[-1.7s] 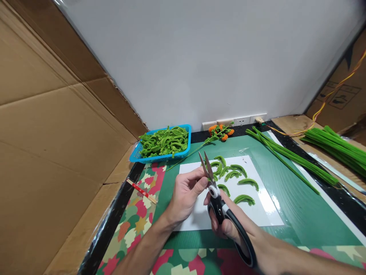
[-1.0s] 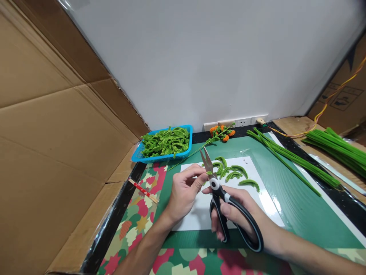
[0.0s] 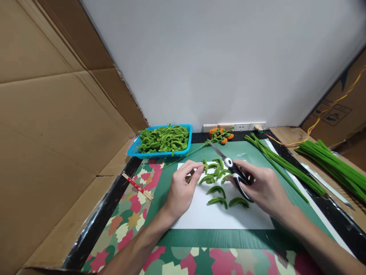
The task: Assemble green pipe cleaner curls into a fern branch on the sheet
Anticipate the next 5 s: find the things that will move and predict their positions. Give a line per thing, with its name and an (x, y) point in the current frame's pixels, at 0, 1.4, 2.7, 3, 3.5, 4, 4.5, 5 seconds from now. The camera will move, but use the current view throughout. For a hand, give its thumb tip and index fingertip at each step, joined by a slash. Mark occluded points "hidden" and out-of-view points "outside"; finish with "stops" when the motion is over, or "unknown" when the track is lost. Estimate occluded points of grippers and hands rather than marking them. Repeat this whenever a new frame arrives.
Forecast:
black and white scissors: (233, 169) (252, 157) (251, 160) stops
green pipe cleaner: (196, 171) (201, 168) (216, 184) (216, 182) (213, 182) (215, 183) (218, 183) (216, 174)
left hand: (203, 167)/(206, 170) (209, 165)/(209, 166) (221, 187)/(224, 184) (218, 183)/(221, 182) (218, 183)/(221, 182) (219, 185)/(223, 184) (220, 187)/(224, 184) (210, 177)/(213, 185)
right hand: (232, 178)/(229, 164) (255, 160)/(255, 157) (230, 184)/(226, 186) (235, 176)/(230, 175) (237, 172)/(237, 148) (233, 179)/(224, 169) (238, 174)/(233, 176) (244, 170)/(238, 168)

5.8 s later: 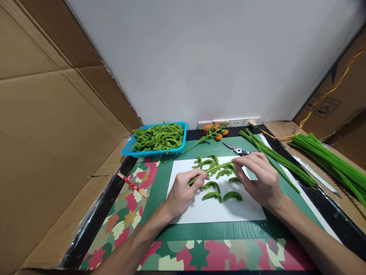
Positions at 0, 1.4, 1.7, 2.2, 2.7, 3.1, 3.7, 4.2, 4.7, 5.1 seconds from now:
green pipe cleaner: (210, 170) (209, 166) (209, 167) (208, 167) (208, 165) (211, 165) (212, 166) (212, 167) (211, 169) (218, 168)
left hand: (205, 174)/(207, 182) (194, 160)/(194, 160) (193, 159)/(193, 158) (192, 158)/(192, 158) (192, 159)/(193, 159) (194, 163)/(195, 163) (192, 162)/(195, 163) (188, 159)/(189, 167) (183, 161)/(188, 163) (203, 175)/(206, 173)
right hand: (237, 165)/(232, 164) (237, 168)/(231, 172) (236, 170)/(231, 175) (230, 172)/(229, 173) (232, 168)/(229, 170) (234, 166)/(232, 167) (236, 167)/(233, 170) (236, 168)/(234, 170) (235, 169)/(234, 172) (241, 160)/(240, 165)

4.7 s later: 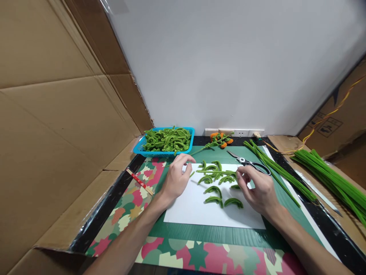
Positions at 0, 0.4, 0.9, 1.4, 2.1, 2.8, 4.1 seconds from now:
green pipe cleaner: (216, 172) (223, 172) (221, 164) (218, 164) (218, 178) (219, 186) (221, 180)
left hand: (191, 163)/(195, 165) (208, 177)/(211, 176) (211, 173)/(210, 175) (213, 176)/(211, 174) (219, 182)/(218, 184) (222, 190)/(224, 189) (219, 184)/(218, 180)
right hand: (239, 174)/(237, 176) (245, 166)/(243, 171) (242, 166)/(241, 170) (227, 178)/(229, 187) (221, 185)/(227, 200) (218, 190)/(219, 204) (225, 183)/(224, 177)

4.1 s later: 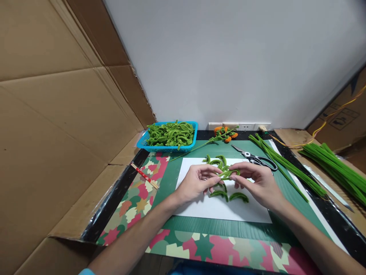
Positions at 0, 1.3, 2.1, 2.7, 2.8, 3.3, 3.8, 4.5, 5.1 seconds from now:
green pipe cleaner: (225, 174) (227, 173) (224, 167) (222, 166) (221, 166) (218, 170) (212, 169) (214, 172) (224, 171)
left hand: (224, 178)/(222, 174) (224, 174)/(220, 178) (221, 164)/(219, 170) (220, 164)/(216, 168) (219, 164)/(216, 168) (217, 166)/(213, 169) (208, 165)/(206, 168) (213, 172)/(209, 171) (221, 176)/(216, 171)
right hand: (231, 177)/(229, 171) (234, 175)/(234, 173) (229, 173)/(227, 167) (232, 172)/(227, 170) (232, 173)/(227, 171) (229, 173)/(224, 170) (221, 176)/(217, 174) (224, 178)/(217, 175) (233, 173)/(229, 168)

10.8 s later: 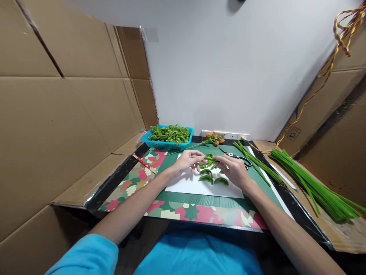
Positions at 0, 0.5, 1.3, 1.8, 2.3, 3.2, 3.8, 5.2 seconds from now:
black and white scissors: (235, 157) (235, 157) (235, 157) (235, 157) (235, 157) (235, 157) (234, 158) (221, 165)
green pipe cleaner: (209, 158) (208, 159) (209, 158) (209, 158) (209, 157) (211, 162) (206, 157) (200, 145)
left hand: (208, 156)/(205, 158) (207, 158)/(204, 161) (207, 156)/(202, 162) (207, 155)/(203, 159) (206, 154)/(203, 159) (210, 164)/(208, 164) (206, 156)/(204, 156) (197, 148)/(197, 152)
right hand: (216, 161)/(212, 159) (215, 162)/(211, 160) (215, 162)/(213, 160) (215, 161)/(214, 160) (216, 160)/(215, 161) (216, 162)/(216, 160) (238, 161)/(237, 156) (236, 170)/(214, 172)

